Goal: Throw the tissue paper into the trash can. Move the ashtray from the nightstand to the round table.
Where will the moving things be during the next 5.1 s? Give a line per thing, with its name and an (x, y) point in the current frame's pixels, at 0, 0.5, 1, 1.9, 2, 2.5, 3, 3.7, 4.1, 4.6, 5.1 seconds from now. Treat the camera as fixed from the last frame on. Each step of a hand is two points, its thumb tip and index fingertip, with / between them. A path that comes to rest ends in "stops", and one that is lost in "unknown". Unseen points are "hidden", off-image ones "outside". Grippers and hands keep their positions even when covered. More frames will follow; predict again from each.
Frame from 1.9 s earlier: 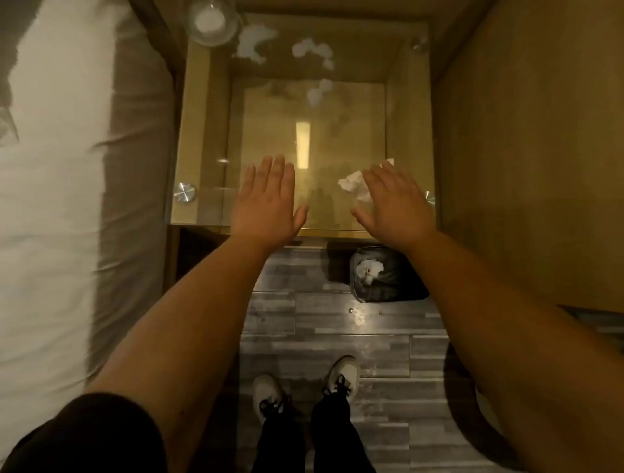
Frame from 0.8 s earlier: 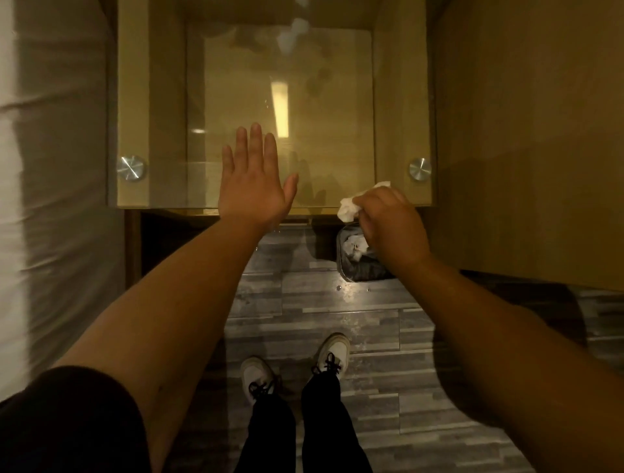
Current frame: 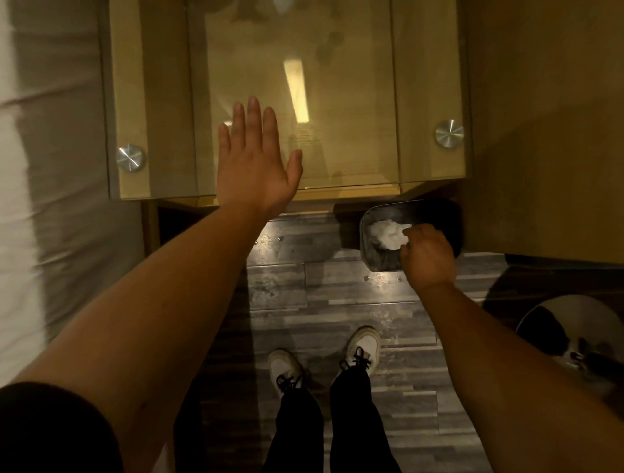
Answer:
round glass ashtray: outside outside outside outside outside outside outside outside outside (435, 75) outside
left hand: (295, 150)/(265, 110) (297, 148)/(265, 107) (257, 163)/(217, 101) (125, 38)/outside (126, 8)/outside outside outside outside outside (396, 129)/outside (609, 375)/outside
right hand: (410, 249)/(411, 238) (393, 234)/(399, 230) (347, 177)/(361, 149) (172, 11)/outside outside outside outside outside outside (398, 136)/(530, 25) (594, 367)/outside

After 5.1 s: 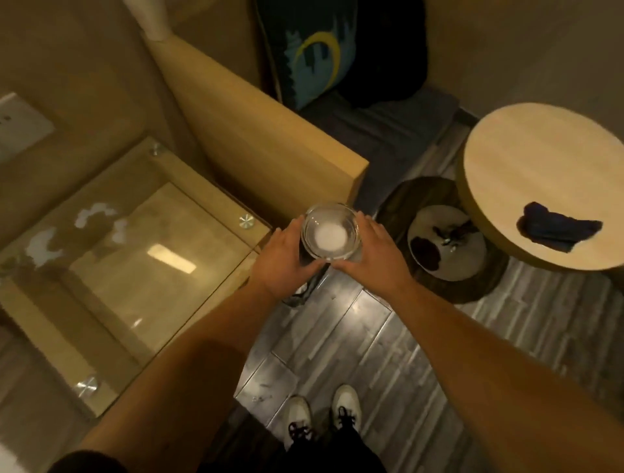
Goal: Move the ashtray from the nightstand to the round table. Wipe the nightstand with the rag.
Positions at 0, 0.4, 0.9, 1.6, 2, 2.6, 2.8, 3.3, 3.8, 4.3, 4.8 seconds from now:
round glass ashtray: (331, 232) (442, 226) (546, 196) (558, 170) (546, 175) (547, 175) (547, 175) (547, 175) (547, 175) (547, 175) hidden
dark blue rag: (558, 227) (558, 227) (558, 227) (558, 227) (558, 227) (558, 227) (558, 227) (556, 226) (536, 234) (450, 243) (274, 330)
left hand: (330, 258)/(308, 214) (436, 250)/(426, 206) (537, 214)/(534, 172) (551, 184)/(551, 154) (541, 186)/(536, 157) (543, 185)/(538, 151) (552, 190)/(550, 166) (568, 240)/(566, 215) (531, 245)/(521, 232) (447, 262)/(437, 251) (281, 354)/(263, 345)
right hand: (325, 260)/(354, 211) (434, 252)/(474, 213) (538, 216)/(573, 187) (546, 189)/(583, 164) (538, 193)/(569, 171) (552, 196)/(579, 169) (581, 205)/(607, 182) (591, 236)/(596, 226) (589, 235)/(598, 222) (505, 234)/(503, 214) (335, 292)/(331, 257)

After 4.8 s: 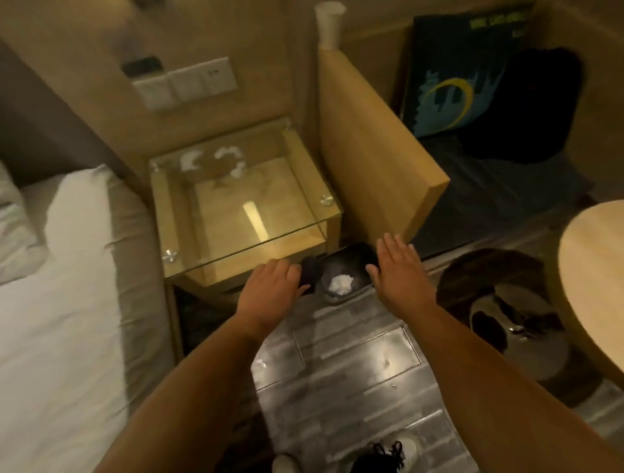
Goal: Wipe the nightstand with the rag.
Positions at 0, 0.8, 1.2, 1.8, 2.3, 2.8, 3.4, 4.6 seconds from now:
dark blue rag: (307, 272) (185, 205) (197, 190) (175, 152) (156, 148) (163, 173) (192, 251) (202, 205)
left hand: (304, 289)/(294, 276) (193, 220)/(180, 220) (203, 203)/(193, 195) (179, 163)/(171, 158) (168, 155)/(165, 149) (176, 186)/(176, 177) (194, 271)/(197, 263) (217, 222)/(222, 210)
right hand: (369, 264)/(380, 239) (244, 193)/(248, 174) (252, 177)/(258, 160) (258, 170)/(271, 157) stops

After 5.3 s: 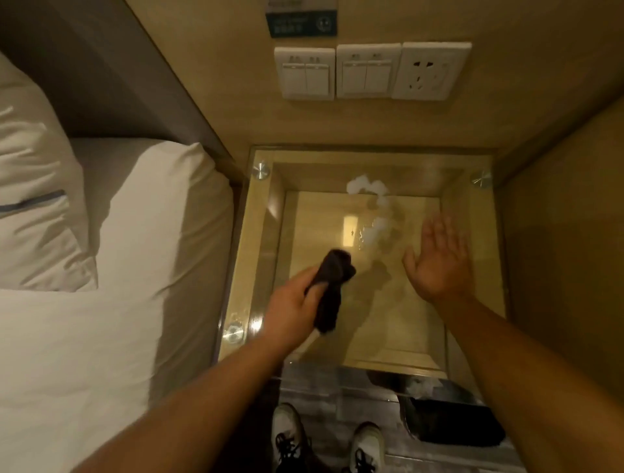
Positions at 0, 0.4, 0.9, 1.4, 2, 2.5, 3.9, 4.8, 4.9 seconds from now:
dark blue rag: (331, 288) (365, 155) (338, 292) (332, 397) (404, 154) (387, 224) (431, 168) (394, 364) (395, 368)
left hand: (321, 282)/(336, 270) (378, 169)/(384, 151) (351, 313)/(361, 296) (333, 418)/(355, 399) (411, 165)/(419, 147) (396, 247)/(405, 228) (439, 183)/(446, 156) (401, 397)/(419, 365) (402, 396)/(421, 362)
right hand: (410, 247)/(431, 220) (409, 250)/(430, 225) (410, 248)/(430, 221) (415, 257)/(431, 228) (431, 269)/(441, 238) (434, 270)/(444, 239) (453, 284)/(461, 258) (451, 363)/(454, 333) (441, 386)/(446, 348)

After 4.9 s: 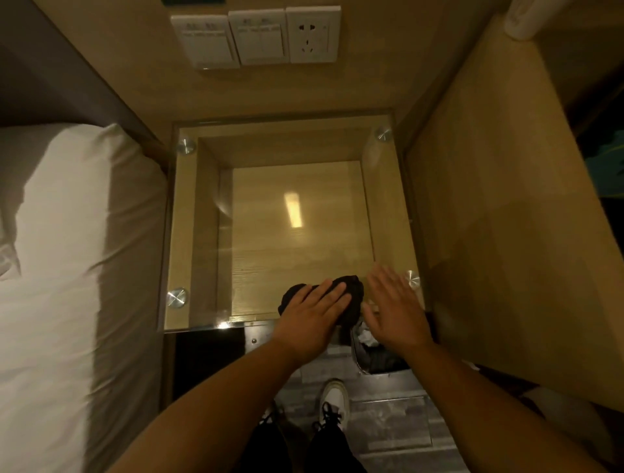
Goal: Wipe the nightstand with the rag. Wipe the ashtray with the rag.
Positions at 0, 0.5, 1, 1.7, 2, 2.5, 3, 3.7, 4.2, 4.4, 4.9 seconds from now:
dark blue rag: (327, 298) (324, 304) (346, 362) outside outside outside outside outside outside outside outside
left hand: (335, 320)/(347, 289) (307, 317)/(313, 282) (316, 365)/(327, 347) outside outside outside outside outside outside outside outside
right hand: (363, 302)/(367, 275) (337, 326)/(339, 290) (354, 403)/(358, 378) outside outside outside outside outside outside outside outside

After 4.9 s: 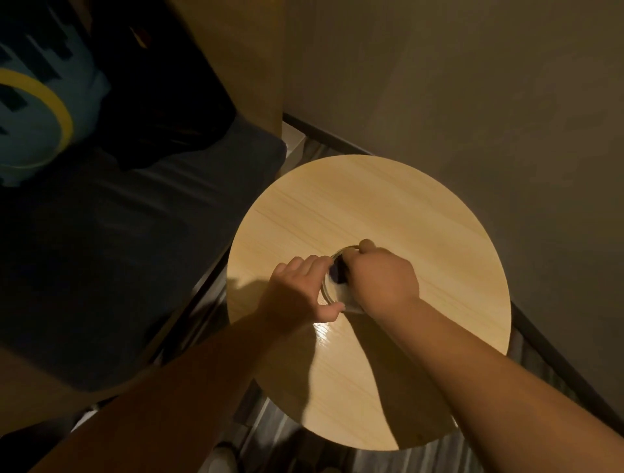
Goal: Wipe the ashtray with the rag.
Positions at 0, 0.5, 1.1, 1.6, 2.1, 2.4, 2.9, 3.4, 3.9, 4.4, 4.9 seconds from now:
round glass ashtray: (353, 279) (356, 283) (357, 282) (356, 275) (356, 270) (357, 274) (359, 279) (362, 278) (360, 275) (361, 272) (360, 293)
dark blue rag: (340, 270) (360, 273) (342, 282) (347, 260) (359, 257) (346, 261) (351, 287) (348, 277) (371, 257) (394, 299) (393, 291)
left hand: (339, 298)/(325, 267) (338, 301)/(328, 269) (339, 299)/(329, 270) (340, 296)/(328, 265) (343, 294)/(327, 262) (342, 296)/(329, 266) (344, 296)/(331, 266) (348, 297)/(333, 270) (347, 300)/(334, 266) (335, 265)/(321, 284) (347, 270)/(359, 250)
right hand: (349, 280)/(347, 260) (372, 274)/(376, 268) (346, 290)/(341, 273) (360, 266)/(359, 250) (370, 260)/(376, 249) (351, 271)/(352, 254) (353, 285)/(345, 283) (358, 280)/(351, 271) (377, 252)/(379, 244) (405, 268)/(398, 272) (392, 264)/(386, 253)

